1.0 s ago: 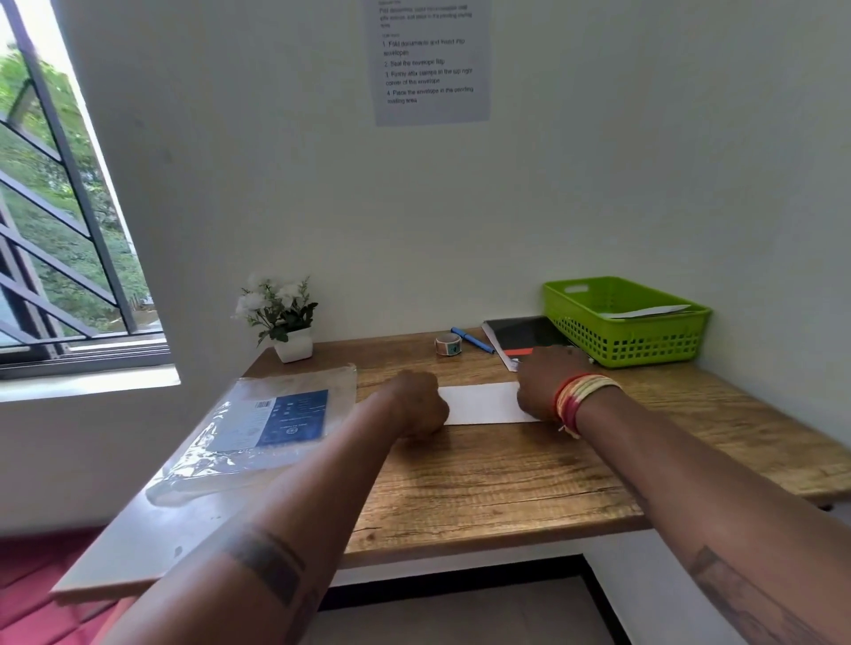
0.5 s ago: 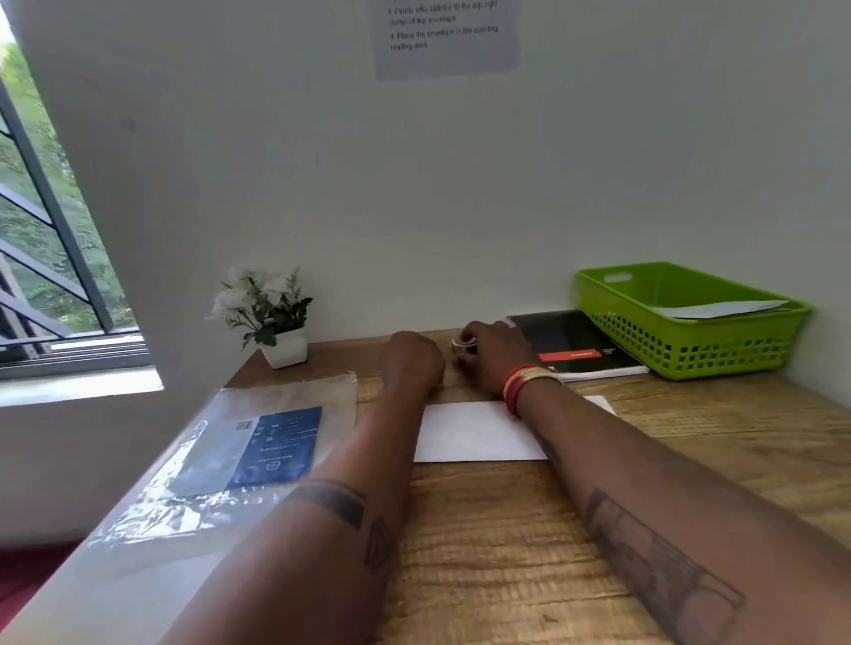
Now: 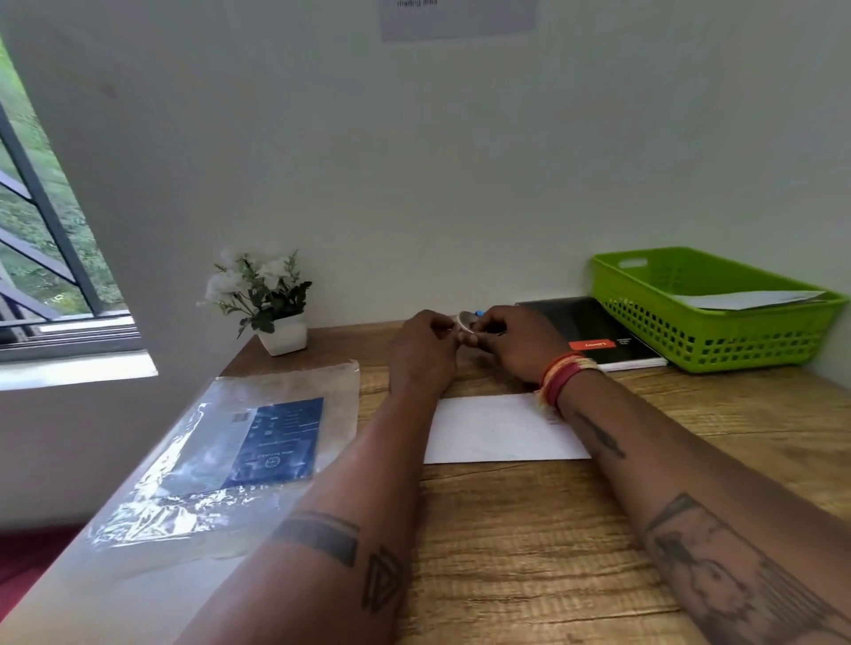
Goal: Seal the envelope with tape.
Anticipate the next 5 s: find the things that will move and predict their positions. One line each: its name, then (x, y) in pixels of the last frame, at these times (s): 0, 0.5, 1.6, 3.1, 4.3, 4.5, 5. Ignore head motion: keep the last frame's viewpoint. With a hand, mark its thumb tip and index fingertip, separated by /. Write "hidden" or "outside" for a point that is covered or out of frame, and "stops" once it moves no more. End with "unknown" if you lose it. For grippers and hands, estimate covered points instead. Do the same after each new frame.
small printed tape roll: (467, 326) (463, 326) (486, 341) stops
stamp-like piece of tape: hidden hidden hidden (603, 378) (606, 395) (613, 396) (614, 400)
left hand: (459, 331)/(450, 324) (443, 328)/(446, 320) (474, 316)/(483, 311) (592, 372)/(586, 374) (590, 396)/(597, 384) stops
right hand: (467, 335)/(475, 336) (475, 333)/(473, 329) (489, 308)/(489, 312) (606, 363)/(607, 360) (605, 398)/(626, 406) (620, 389)/(640, 404) (604, 400)/(634, 405)

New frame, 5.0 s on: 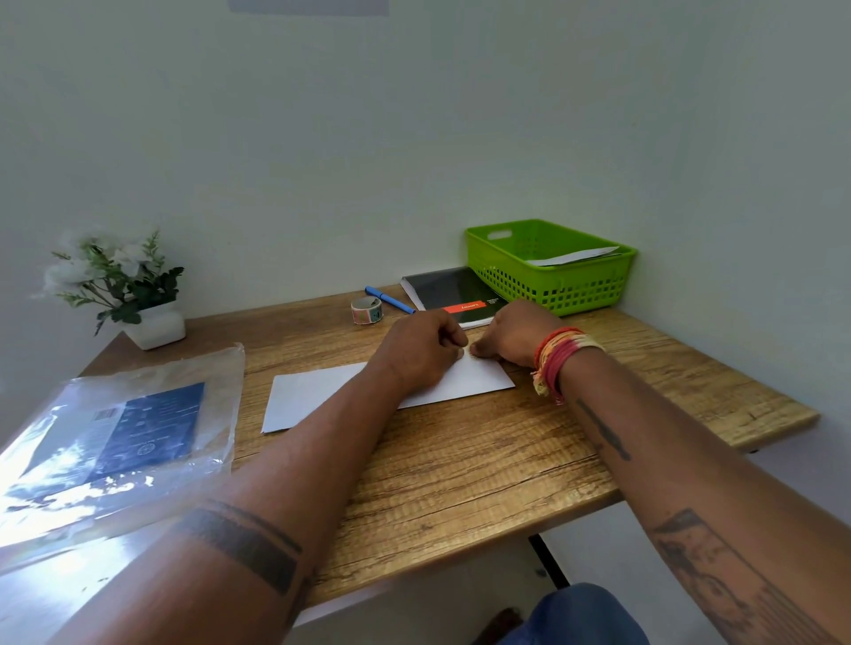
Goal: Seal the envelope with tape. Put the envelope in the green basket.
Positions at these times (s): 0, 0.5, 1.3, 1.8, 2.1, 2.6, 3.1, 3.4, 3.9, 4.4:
white envelope: (388, 384) (388, 384) (388, 384) (390, 383) (400, 361) (409, 352) (450, 342) (507, 314) (636, 253) (589, 244)
stamp-like piece of tape: (477, 349) (479, 351) (480, 350) (477, 342) (491, 315) (504, 308) (556, 306) (612, 299) hidden hidden
left hand: (455, 346)/(464, 340) (458, 342)/(475, 339) (454, 345)/(468, 339) (456, 343)/(452, 346) (379, 302)/(384, 278) (279, 325)/(284, 336) (318, 336)/(321, 347) (384, 298)/(388, 308) (527, 270)/(533, 267) (502, 258)/(505, 264)
right hand: (470, 350)/(493, 352) (479, 334)/(502, 336) (477, 356)/(506, 359) (470, 349)/(493, 357) (482, 324)/(487, 329) (487, 316)/(495, 321) (547, 322)/(538, 320) (595, 323)/(588, 316) (653, 252)/(655, 255) (600, 242)/(594, 249)

